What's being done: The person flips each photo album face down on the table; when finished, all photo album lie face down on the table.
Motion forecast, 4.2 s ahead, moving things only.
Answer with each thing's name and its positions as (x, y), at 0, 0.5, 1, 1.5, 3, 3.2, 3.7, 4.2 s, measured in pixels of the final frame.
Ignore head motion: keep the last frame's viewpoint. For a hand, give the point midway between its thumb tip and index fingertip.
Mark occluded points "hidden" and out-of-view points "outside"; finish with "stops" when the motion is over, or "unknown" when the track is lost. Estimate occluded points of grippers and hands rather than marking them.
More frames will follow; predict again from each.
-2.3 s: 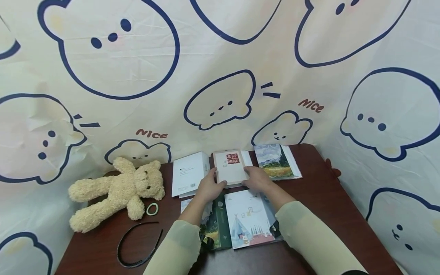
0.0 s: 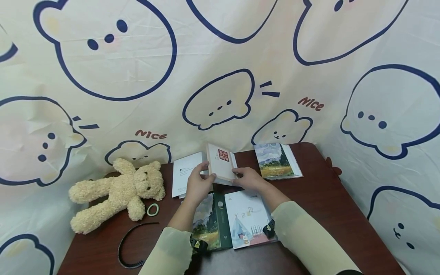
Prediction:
beige photo album with red characters: (221, 164) (219, 163) (217, 163) (216, 162) (226, 160) (227, 160) (232, 162) (234, 164)
left hand: (207, 167) (208, 165) (209, 164) (211, 164) (221, 172) (222, 176) (226, 179) (226, 183)
right hand: (227, 175) (224, 176) (219, 177) (218, 174) (228, 157) (230, 157) (238, 159) (244, 162)

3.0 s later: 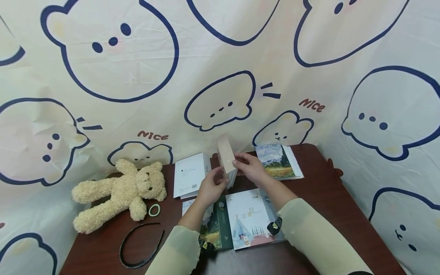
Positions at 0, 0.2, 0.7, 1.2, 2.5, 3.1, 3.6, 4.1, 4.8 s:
beige photo album with red characters: (227, 160) (228, 161) (233, 163) (235, 165) (234, 168) (233, 170) stops
left hand: (222, 173) (223, 176) (227, 180) (227, 184) (223, 184) (221, 184) (222, 184) (227, 180) (244, 173)
right hand: (229, 158) (231, 158) (239, 160) (245, 163) (246, 172) (245, 175) (245, 174) (247, 172) (259, 168)

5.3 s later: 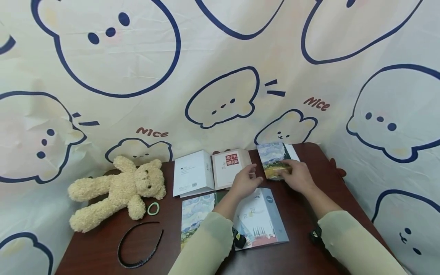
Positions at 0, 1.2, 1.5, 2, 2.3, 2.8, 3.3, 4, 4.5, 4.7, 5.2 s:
wheat field painting photo album: (278, 161) (278, 161) (277, 161) (276, 162) (275, 161) (273, 160) (271, 157) (267, 156) (266, 156) (266, 156) (270, 154)
left hand: (254, 171) (265, 171) (265, 170) (265, 172) (265, 171) (263, 168) (264, 165) (263, 162) (264, 161) (264, 162) (267, 164)
right hand: (277, 166) (286, 168) (287, 169) (284, 170) (283, 171) (280, 170) (277, 168) (271, 169) (269, 169) (269, 168) (275, 163)

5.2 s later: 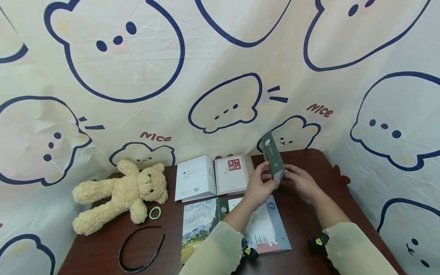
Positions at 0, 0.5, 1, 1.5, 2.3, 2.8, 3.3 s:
wheat field painting photo album: (272, 159) (279, 159) (283, 160) (286, 162) (287, 166) (284, 167) (280, 168)
left hand: (270, 170) (278, 179) (281, 186) (281, 189) (277, 192) (273, 190) (269, 189)
right hand: (277, 168) (288, 162) (293, 160) (298, 164) (304, 171) (303, 174) (300, 177)

